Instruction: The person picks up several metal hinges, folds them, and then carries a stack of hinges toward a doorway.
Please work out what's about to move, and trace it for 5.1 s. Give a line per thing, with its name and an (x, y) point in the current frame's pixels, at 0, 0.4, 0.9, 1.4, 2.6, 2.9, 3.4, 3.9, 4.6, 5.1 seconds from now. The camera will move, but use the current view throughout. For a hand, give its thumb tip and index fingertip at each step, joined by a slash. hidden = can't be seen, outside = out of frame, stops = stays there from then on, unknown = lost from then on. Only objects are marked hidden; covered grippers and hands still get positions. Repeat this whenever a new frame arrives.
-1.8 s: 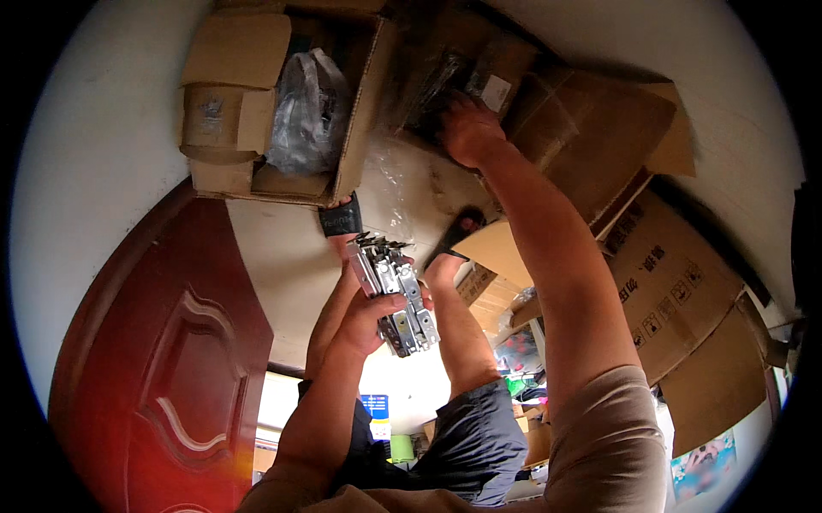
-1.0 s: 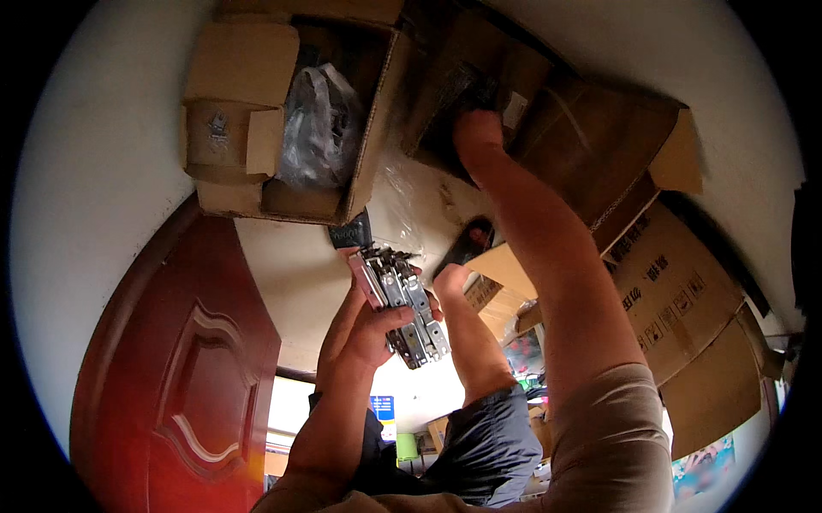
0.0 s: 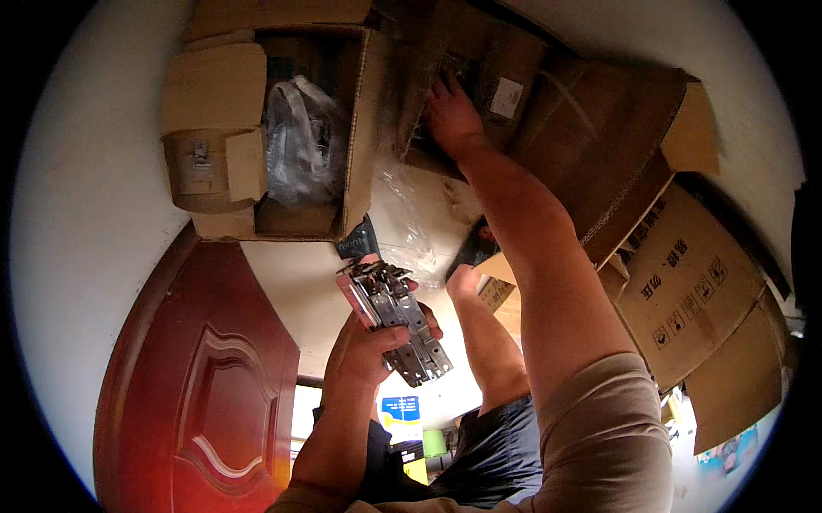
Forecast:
plastic-wrapped bundle of hinges: (443, 87) (452, 92) (452, 101) (549, 64) (503, 41) (556, 106) (576, 179) (591, 215) (593, 257) (581, 354)
right hand: (435, 109)/(425, 89) (439, 97)/(427, 81) (464, 94)/(456, 79) (520, 58)/(545, 60) (471, 58)/(510, 42) (542, 106)/(554, 85) (591, 175)/(581, 145) (616, 225)/(581, 167) (615, 267)/(579, 211) (618, 357)/(570, 298)

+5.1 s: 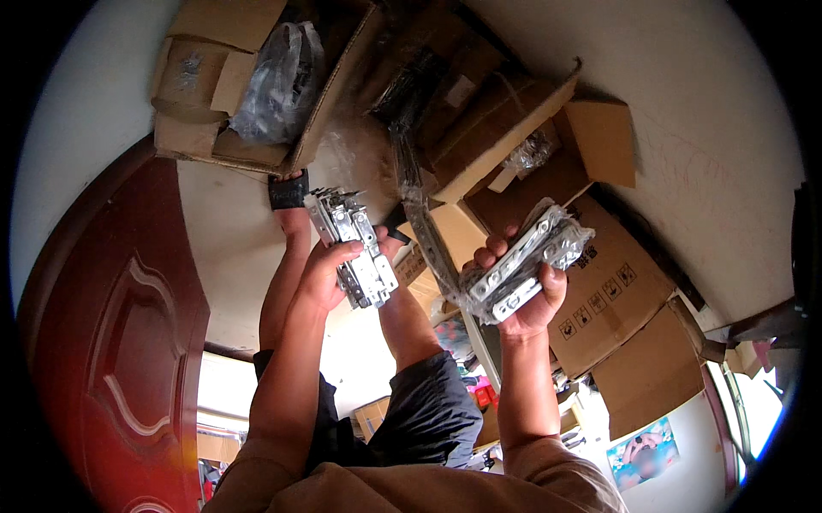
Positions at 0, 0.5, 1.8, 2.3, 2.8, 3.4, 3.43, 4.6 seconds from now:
stack of bare metal hinges: (352, 248) (354, 247) (363, 261) (357, 258) (336, 247) (328, 246) (328, 247) (346, 261)
plastic-wrapped bundle of hinges: (527, 263) (498, 291) (485, 244) (466, 237) (434, 179) (396, 163) (393, 163) (394, 218)
left hand: (359, 245)/(367, 218) (363, 242)/(376, 216) (357, 269)/(382, 225) (354, 275)/(380, 220) (327, 253)/(346, 200) (325, 265)/(346, 208) (327, 265)/(348, 210) (355, 306)/(378, 243)
right hand: (554, 273)/(511, 229) (519, 303)/(476, 261) (488, 261)/(462, 200) (482, 244)/(447, 206) (458, 161)/(429, 148) (405, 99)/(392, 106) (405, 99)/(395, 105) (365, 134)/(394, 138)

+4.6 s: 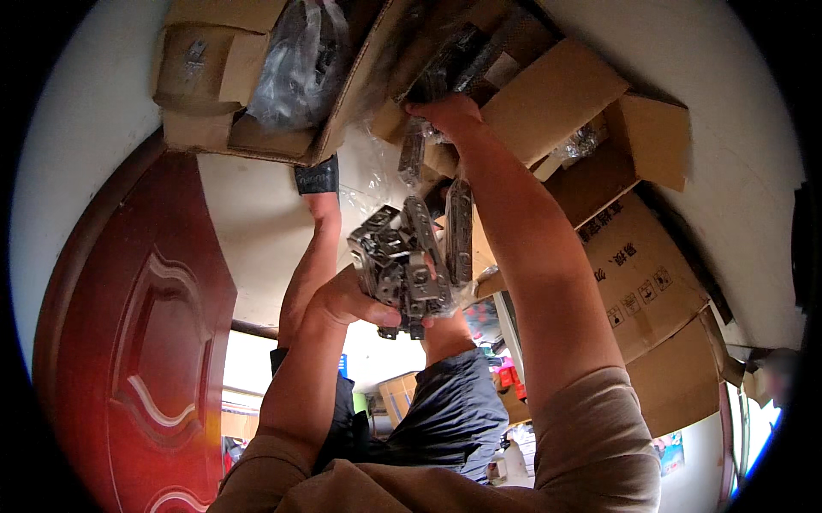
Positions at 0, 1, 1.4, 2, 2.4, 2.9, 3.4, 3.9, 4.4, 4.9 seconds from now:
stack of bare metal hinges: (389, 269) (320, 363) (332, 440) outside outside outside outside outside outside outside
plastic-wrapped bundle of hinges: (439, 212) (427, 266) (420, 394) (460, 512) outside outside outside outside outside outside
left hand: (397, 321)/(425, 248) (329, 402)/(354, 350) (348, 474)/(367, 427) outside outside outside outside outside outside outside
right hand: (407, 113)/(439, 118) (494, 238)/(481, 210) (475, 366)/(451, 367) outside/(479, 503) outside outside outside outside outside outside

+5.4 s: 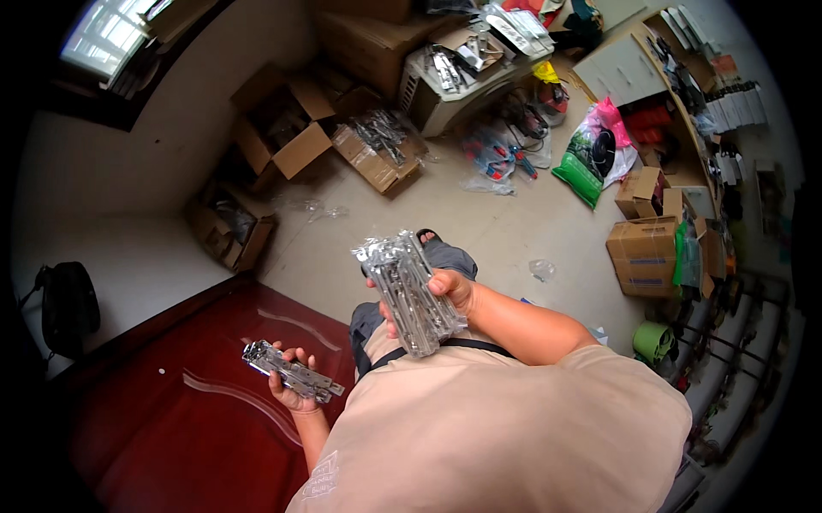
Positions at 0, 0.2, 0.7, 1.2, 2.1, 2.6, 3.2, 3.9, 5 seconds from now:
stack of bare metal hinges: (292, 372) (305, 375) (366, 362) (410, 423) (384, 433) (399, 380) (403, 378) (345, 266) (318, 233)
plastic-wrapped bundle of hinges: (408, 291) (434, 291) (526, 236) (498, 229) (451, 376) (477, 301) (528, 214) (541, 286) (406, 414)
red wooden door: (193, 404) (193, 404) (193, 404) (193, 404) (204, 478) (177, 489) (199, 460) (125, 190) (212, 36)
left hand: (272, 375)/(275, 344) (288, 374)/(291, 348) (365, 353)/(361, 344) (417, 411)/(400, 414) (397, 428)/(355, 426) (427, 385)/(367, 386) (418, 398)/(371, 368) (341, 296)/(331, 239) (300, 254)/(323, 201)
right hand: (436, 287)/(369, 286) (458, 286)/(404, 296) (553, 233)/(495, 226) (519, 214)/(462, 227) (470, 369)/(425, 386) (500, 295)/(438, 307) (555, 199)/(488, 200) (561, 291)/(526, 269) (415, 431)/(403, 394)

